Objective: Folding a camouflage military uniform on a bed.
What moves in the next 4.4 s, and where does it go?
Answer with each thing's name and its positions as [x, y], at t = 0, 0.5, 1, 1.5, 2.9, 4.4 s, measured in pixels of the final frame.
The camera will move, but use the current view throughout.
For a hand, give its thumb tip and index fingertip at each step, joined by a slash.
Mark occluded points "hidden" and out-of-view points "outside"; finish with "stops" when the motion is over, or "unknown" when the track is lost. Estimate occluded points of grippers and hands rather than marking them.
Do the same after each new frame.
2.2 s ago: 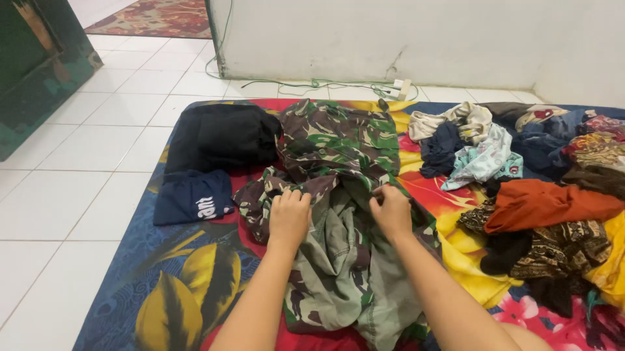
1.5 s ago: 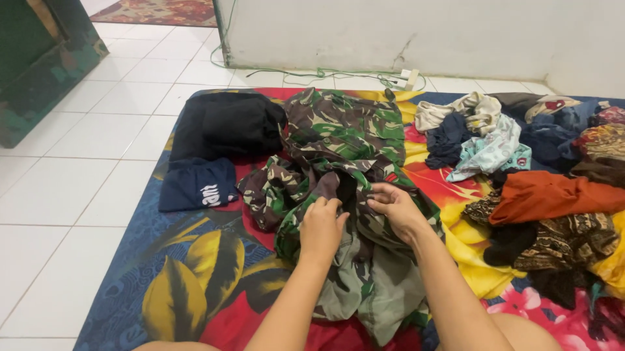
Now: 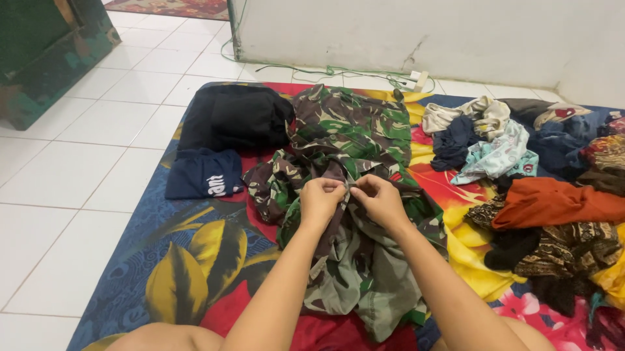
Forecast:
left hand: [342, 187]/[339, 186] [337, 183]/[333, 180] [334, 179]/[333, 173] [341, 182]/[335, 182] [336, 228]/[325, 208] [358, 221]/[355, 214]
right hand: [353, 191]/[355, 188] [346, 187]/[345, 182] [352, 185]/[345, 179] [340, 192]/[342, 189] [362, 219]/[371, 210] [365, 219]/[367, 216]

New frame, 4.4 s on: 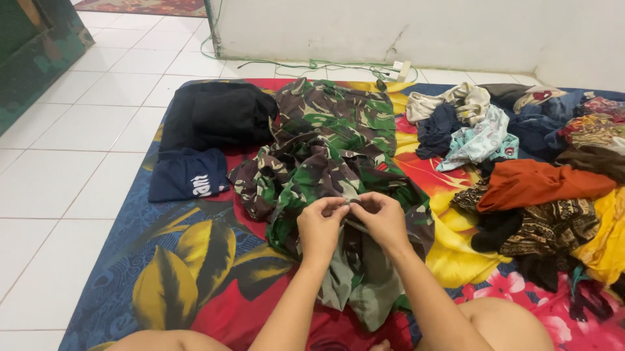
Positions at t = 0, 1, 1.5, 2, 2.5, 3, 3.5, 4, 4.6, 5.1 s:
camouflage military jacket: [340, 220] [338, 220] [336, 215] [335, 216] [338, 218] [337, 222] [341, 220] [339, 214] [345, 179] [342, 209]
left hand: [346, 207]/[343, 201] [336, 199]/[326, 186] [324, 192]/[301, 188] [317, 188]/[292, 184] [326, 224]/[316, 218] [339, 238]/[327, 238] [345, 226]/[330, 221] [335, 187]/[333, 178] [335, 86]/[331, 70] [340, 176]/[334, 167]
right hand: [353, 205]/[355, 202] [337, 208]/[337, 200] [335, 198]/[337, 194] [331, 203]/[337, 193] [356, 195]/[357, 188] [376, 203]/[378, 194] [365, 210]/[374, 197] [354, 202]/[348, 192] [369, 86]/[377, 85] [362, 183]/[362, 172]

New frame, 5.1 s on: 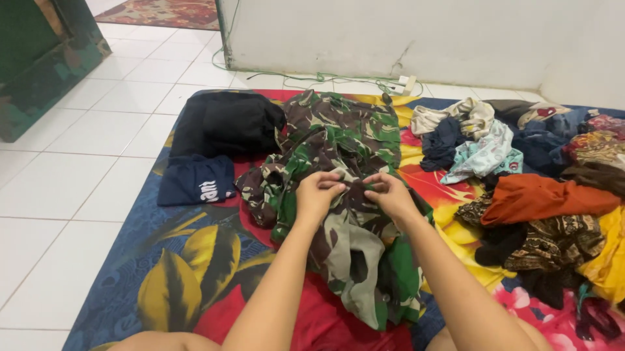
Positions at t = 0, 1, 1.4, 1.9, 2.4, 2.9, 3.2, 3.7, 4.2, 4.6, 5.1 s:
left hand: [343, 187]/[337, 178] [323, 200]/[318, 193] [329, 204]/[325, 198] [327, 205]/[323, 200] [328, 205]/[324, 200] [330, 204]/[326, 199] [342, 194]/[339, 190] [344, 190]/[344, 194] [348, 198]/[342, 200] [348, 199]/[341, 197] [344, 212]/[338, 195]
right hand: [365, 195]/[365, 184] [357, 201]/[362, 195] [346, 218]/[358, 200] [341, 211]/[350, 205] [339, 218]/[349, 208] [339, 215]/[346, 211] [353, 201]/[359, 202] [360, 191]/[356, 188] [362, 200]/[361, 184] [373, 194]/[362, 189] [370, 201]/[381, 196]

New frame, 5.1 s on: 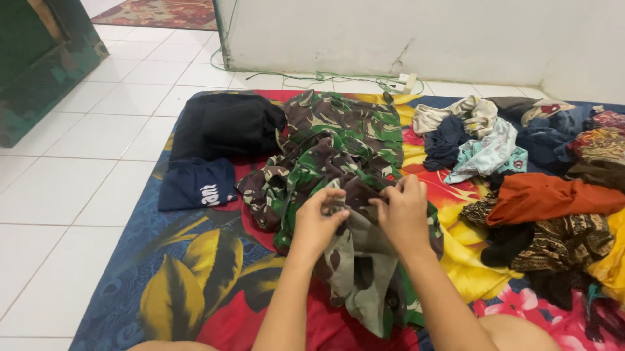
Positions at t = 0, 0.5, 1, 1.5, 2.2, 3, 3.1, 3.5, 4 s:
left hand: [348, 213]/[342, 195] [351, 224]/[338, 222] [339, 216]/[329, 210] [341, 207]/[316, 201] [341, 206]/[318, 197] [328, 202]/[294, 191] [329, 203]/[293, 195] [325, 206]/[290, 193] [327, 193]/[297, 177]
right hand: [374, 200]/[385, 195] [361, 219]/[376, 217] [354, 218]/[356, 212] [350, 209]/[350, 203] [353, 209]/[352, 204] [338, 211]/[341, 203] [339, 211]/[343, 204] [334, 213]/[338, 207] [338, 200]/[341, 195]

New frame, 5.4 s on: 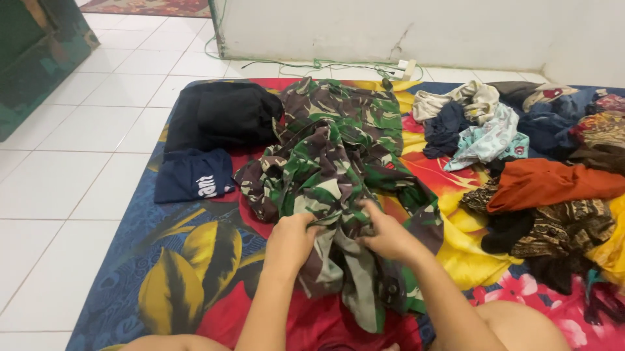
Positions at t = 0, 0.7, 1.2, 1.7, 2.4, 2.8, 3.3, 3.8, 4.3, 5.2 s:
camouflage military jacket: [339, 216] [322, 222] [274, 201] [267, 210] [266, 200] [265, 198] [264, 196] [262, 197] [260, 199] [258, 203]
left hand: [324, 227]/[318, 220] [256, 193]/[249, 189] [247, 212]/[237, 196] [323, 175]/[328, 152] [275, 184]/[264, 154] [314, 200]/[289, 167] [314, 197]/[286, 167] [304, 187]/[289, 163] [314, 197]/[296, 165] [306, 182]/[286, 166]
right hand: [358, 240]/[356, 206] [409, 229]/[430, 210] [400, 195]/[395, 176] [436, 196]/[417, 182] [439, 181]/[453, 162] [455, 183]/[469, 193] [454, 166]/[456, 166] [468, 181]/[475, 176] [440, 202]/[454, 196] [460, 158]/[462, 151]

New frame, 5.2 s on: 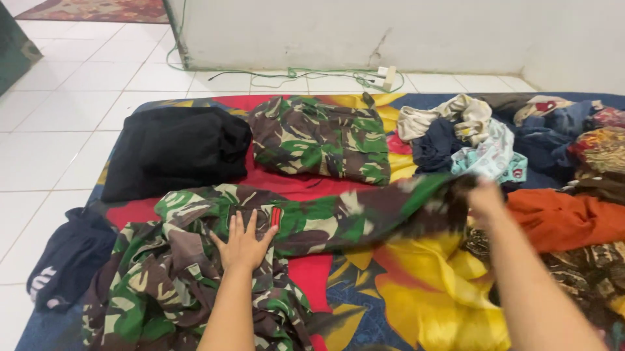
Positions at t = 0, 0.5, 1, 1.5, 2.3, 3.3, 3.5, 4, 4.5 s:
camouflage military jacket: [220, 261] [221, 257] [222, 254] [222, 256] [223, 255] [224, 252] [224, 254] [227, 248] [223, 252]
left hand: [278, 232]/[253, 210] [276, 240]/[255, 209] [280, 242]/[255, 210] [286, 256]/[253, 210] [285, 250]/[249, 210] [288, 256]/[253, 208] [288, 258]/[253, 208] [323, 237]/[321, 213] [322, 259]/[301, 207]
right hand: [456, 191]/[458, 181] [461, 214]/[461, 209] [474, 180]/[477, 173] [490, 210]/[483, 187] [454, 199]/[462, 187] [480, 181]/[483, 163] [458, 240]/[466, 231] [334, 243]/[329, 225] [410, 228]/[418, 208]

